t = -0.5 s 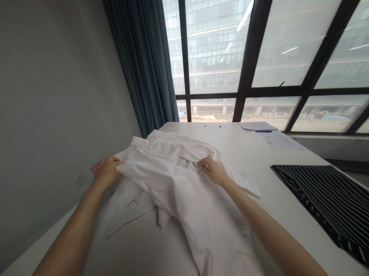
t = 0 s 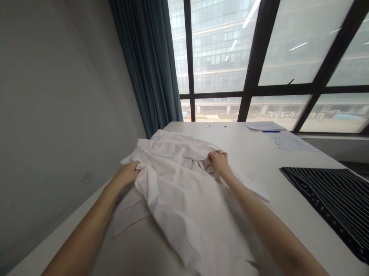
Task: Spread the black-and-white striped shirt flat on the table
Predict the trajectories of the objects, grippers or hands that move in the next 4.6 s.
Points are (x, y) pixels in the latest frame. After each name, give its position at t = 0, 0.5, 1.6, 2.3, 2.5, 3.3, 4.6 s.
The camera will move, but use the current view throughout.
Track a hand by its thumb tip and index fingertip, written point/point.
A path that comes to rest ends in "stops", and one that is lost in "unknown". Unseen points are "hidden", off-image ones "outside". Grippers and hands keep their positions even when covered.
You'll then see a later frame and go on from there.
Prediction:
white shirt: (179, 188) (172, 175) (172, 182) (171, 177) stops
black-and-white striped shirt: (333, 203) (333, 203) hidden (243, 181) (244, 178) hidden (227, 183)
left hand: (141, 168)/(141, 167) (152, 118)/(145, 112) (143, 168)/(144, 170) (256, 223)/(248, 205) (228, 180)/(221, 195) unknown
right hand: (209, 156)/(207, 156) (200, 165)/(197, 166) unknown

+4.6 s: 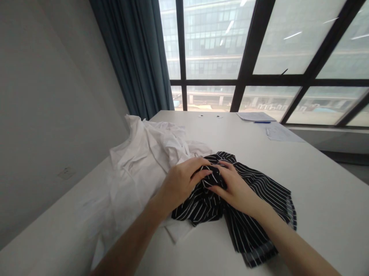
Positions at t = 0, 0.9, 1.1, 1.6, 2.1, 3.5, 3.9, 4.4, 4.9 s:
white shirt: (145, 169) (145, 169) (145, 169) (145, 169) (145, 169) (170, 186) (158, 185) (159, 174) (153, 178)
black-and-white striped shirt: (228, 199) (233, 186) (241, 166) (227, 181) (149, 142) (145, 153) (139, 146) (134, 156) (134, 156)
left hand: (207, 169)/(210, 165) (229, 158)/(215, 132) (243, 173)/(211, 129) unknown
right hand: (214, 183)/(208, 175) (220, 163)/(214, 156) (241, 119)/(227, 118) (243, 85)/(243, 92) (203, 117)/(204, 115) (185, 181)/(177, 175) (182, 189)/(174, 185) (251, 191)/(243, 185) (251, 193)/(244, 188)

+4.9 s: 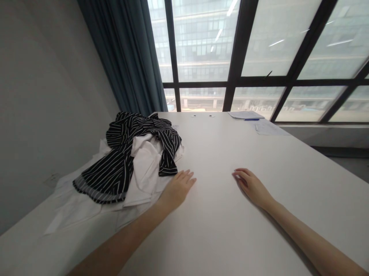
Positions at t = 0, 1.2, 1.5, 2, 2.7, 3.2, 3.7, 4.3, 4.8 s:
left hand: (187, 184)/(194, 180) (189, 188)/(198, 190) (188, 188)/(199, 190) (189, 189)/(199, 189) (190, 189)/(200, 189) (189, 189)/(199, 189) (188, 185)/(197, 188) (167, 159)/(176, 155) (126, 150)/(126, 152)

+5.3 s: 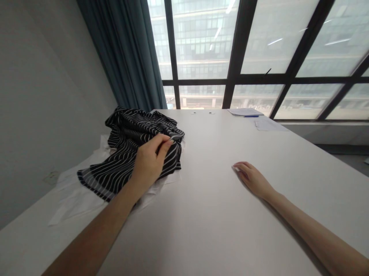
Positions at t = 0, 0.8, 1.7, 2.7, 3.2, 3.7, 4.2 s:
black-and-white striped shirt: (134, 150) (140, 151) (154, 153) (171, 157) (187, 162) (202, 164) (202, 165)
left hand: (172, 141)/(172, 146) (150, 143)/(153, 150) (197, 171)/(197, 176) (159, 146)/(159, 149) (182, 164)/(183, 162) (182, 176)/(184, 171) (165, 180)/(168, 167)
right hand: (240, 172)/(232, 168) (185, 166)/(189, 160) (275, 145)/(275, 145) (216, 172)/(213, 173) (244, 158)/(238, 159) (261, 155)/(256, 153) (232, 201)/(227, 194)

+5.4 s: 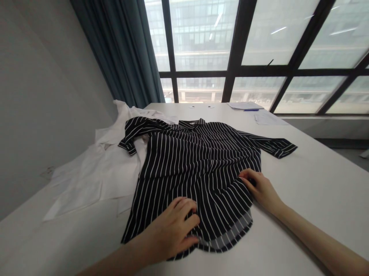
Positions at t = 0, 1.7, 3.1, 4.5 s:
black-and-white striped shirt: (196, 172) (195, 166) (205, 182) (207, 184)
left hand: (198, 242)/(199, 227) (173, 192)/(174, 200) unknown
right hand: (241, 177)/(240, 180) (271, 166)/(267, 175) (276, 180)/(271, 181) (253, 246)/(240, 240)

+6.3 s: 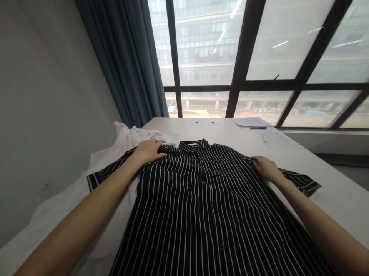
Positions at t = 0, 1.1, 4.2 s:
black-and-white striped shirt: (205, 203) (206, 200) (214, 202)
left hand: (163, 151)/(162, 142) (195, 165)/(193, 156) unknown
right hand: (257, 162)/(253, 159) (287, 182)/(295, 186) (281, 162)/(286, 167)

